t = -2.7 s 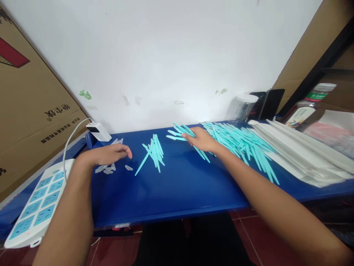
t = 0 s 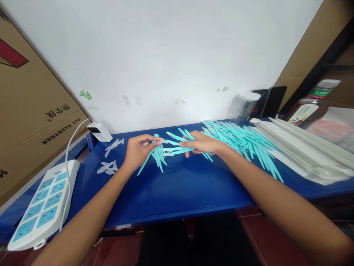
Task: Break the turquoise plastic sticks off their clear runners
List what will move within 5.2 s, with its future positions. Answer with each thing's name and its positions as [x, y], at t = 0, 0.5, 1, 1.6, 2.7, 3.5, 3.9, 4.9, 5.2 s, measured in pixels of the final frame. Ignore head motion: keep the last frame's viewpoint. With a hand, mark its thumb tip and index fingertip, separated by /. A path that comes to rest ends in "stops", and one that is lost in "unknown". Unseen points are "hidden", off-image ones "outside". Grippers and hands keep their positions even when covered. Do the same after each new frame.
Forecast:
bunch of turquoise plastic sticks: [186, 144] [185, 145] [185, 144] [183, 144] [186, 144] [186, 146] [180, 150] [187, 144] [186, 143]
handful of clear plastic pieces: [107, 168] [107, 168] [107, 168] [107, 168] [107, 168] [107, 168] [107, 167] [105, 167] [114, 159]
left hand: [161, 142]/[160, 140] [162, 142]/[161, 140] [163, 144]/[162, 141] [166, 144]/[163, 140] [162, 141]/[162, 139] [161, 139]/[161, 138] [167, 146]/[166, 146] [115, 170]/[113, 164] [127, 159]/[123, 158]
right hand: [177, 145]/[190, 147] [178, 147]/[187, 148] [177, 147]/[187, 148] [177, 147]/[185, 151] [180, 148]/[190, 148] [180, 150]/[190, 153] [178, 153]/[190, 162] [181, 140]/[194, 156] [181, 140]/[194, 155]

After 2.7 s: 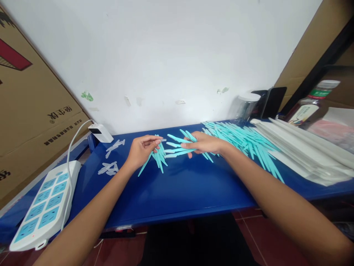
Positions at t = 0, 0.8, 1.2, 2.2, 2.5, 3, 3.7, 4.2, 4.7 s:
bunch of turquoise plastic sticks: [186, 145] [186, 147] [181, 151] [187, 144] [187, 144] [186, 144] [186, 145] [187, 144] [187, 142]
handful of clear plastic pieces: [108, 168] [108, 168] [108, 168] [106, 167] [115, 159] [121, 146] [109, 173] [119, 157] [122, 156]
left hand: [163, 142]/[162, 140] [161, 140]/[161, 139] [167, 147]/[166, 146] [116, 171]/[114, 165] [127, 160]/[124, 159] [134, 142]/[131, 141] [126, 160]/[103, 163] [126, 151]/[123, 155] [129, 150]/[125, 152]
right hand: [180, 148]/[190, 149] [180, 151]/[190, 154] [178, 154]/[190, 162] [181, 141]/[194, 157] [181, 140]/[194, 156] [181, 140]/[194, 155] [180, 142]/[193, 150] [181, 142]/[193, 146] [182, 140]/[192, 146]

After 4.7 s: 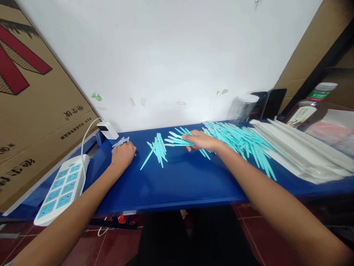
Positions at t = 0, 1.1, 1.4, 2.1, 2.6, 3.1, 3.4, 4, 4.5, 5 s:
bunch of turquoise plastic sticks: [185, 140] [185, 138] [185, 139] [186, 138] [184, 142] [181, 148] [180, 147] [179, 146] [183, 145] [183, 147]
handful of clear plastic pieces: [126, 151] [110, 142] [119, 144] [128, 146] [145, 133] hidden hidden hidden hidden hidden
small clear plastic piece: hidden hidden hidden hidden [150, 125] [166, 134] [165, 133] [169, 135] hidden hidden
left hand: [133, 146]/[129, 148] [114, 133]/[119, 139] [128, 137]/[118, 140] [133, 141]/[125, 149] [153, 124]/[150, 130] [165, 129]/[167, 133] [164, 129]/[166, 133] [168, 133]/[170, 139] [163, 132]/[164, 134] [162, 136]/[163, 134]
right hand: [181, 137]/[190, 143] [181, 136]/[190, 142] [181, 136]/[189, 141] [181, 135]/[188, 141] [179, 137]/[187, 142] [174, 142]/[184, 153] [174, 140]/[185, 155] [175, 140]/[185, 153] [177, 139]/[186, 148] [176, 139]/[184, 149]

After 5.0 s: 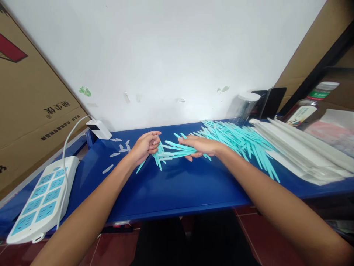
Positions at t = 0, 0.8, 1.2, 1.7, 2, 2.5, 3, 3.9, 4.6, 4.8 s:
bunch of turquoise plastic sticks: [183, 149] [181, 154] [180, 155] [179, 156] [178, 151] [181, 149] [189, 139] [203, 142] hidden hidden
small clear plastic piece: hidden [164, 137] [170, 139] [170, 140] hidden hidden hidden hidden hidden hidden
left hand: [160, 136]/[161, 134] [166, 134]/[164, 138] [170, 137]/[171, 138] [173, 140]/[174, 140] [175, 145]/[173, 145] [159, 143]/[165, 136] [158, 133]/[159, 134] [159, 134]/[160, 139] [161, 135]/[163, 140] [164, 136]/[166, 140]
right hand: [176, 140]/[184, 150] [174, 143]/[184, 159] [173, 145]/[184, 160] [176, 148]/[184, 160] [181, 153]/[191, 157] [178, 143]/[181, 150] [183, 135]/[187, 138] [206, 130]/[212, 141] [203, 129]/[209, 139] [202, 129]/[207, 138]

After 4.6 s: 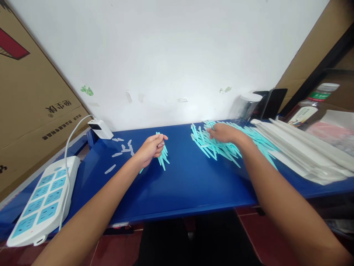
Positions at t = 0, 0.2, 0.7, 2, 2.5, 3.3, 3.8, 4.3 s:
single turquoise plastic stick: hidden hidden [209, 119] [177, 140] [177, 140] [176, 145] [175, 143] [209, 129]
small clear plastic piece: hidden hidden [171, 141] [170, 135] [169, 134] [172, 144] hidden hidden
left hand: [165, 134]/[167, 140] [168, 136]/[170, 140] [173, 140]/[173, 141] [175, 136]/[172, 142] [174, 136]/[170, 140] [178, 145]/[175, 155] [172, 139]/[167, 151] [165, 134]/[164, 142]
right hand: [206, 129]/[212, 139] [206, 129]/[210, 138] [200, 117]/[203, 130] [179, 141]/[181, 147] [178, 142]/[180, 146] [177, 149]/[183, 145] [177, 146]/[181, 146] [210, 129]/[214, 131]

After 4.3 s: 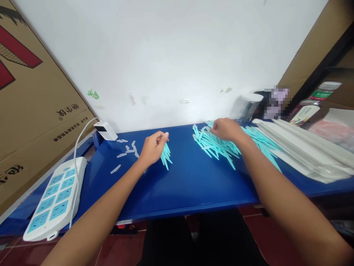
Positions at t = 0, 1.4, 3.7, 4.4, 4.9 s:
bunch of turquoise plastic sticks: hidden hidden [178, 127] [171, 137] [186, 131]
left hand: [168, 135]/[167, 142] [169, 138]/[165, 143] [168, 134]/[170, 139] [169, 136]/[166, 143] [153, 127]/[152, 134]
right hand: [211, 129]/[215, 131] [205, 142]/[210, 141] [179, 129]/[182, 136] [167, 143]/[170, 150] [177, 132]/[185, 146]

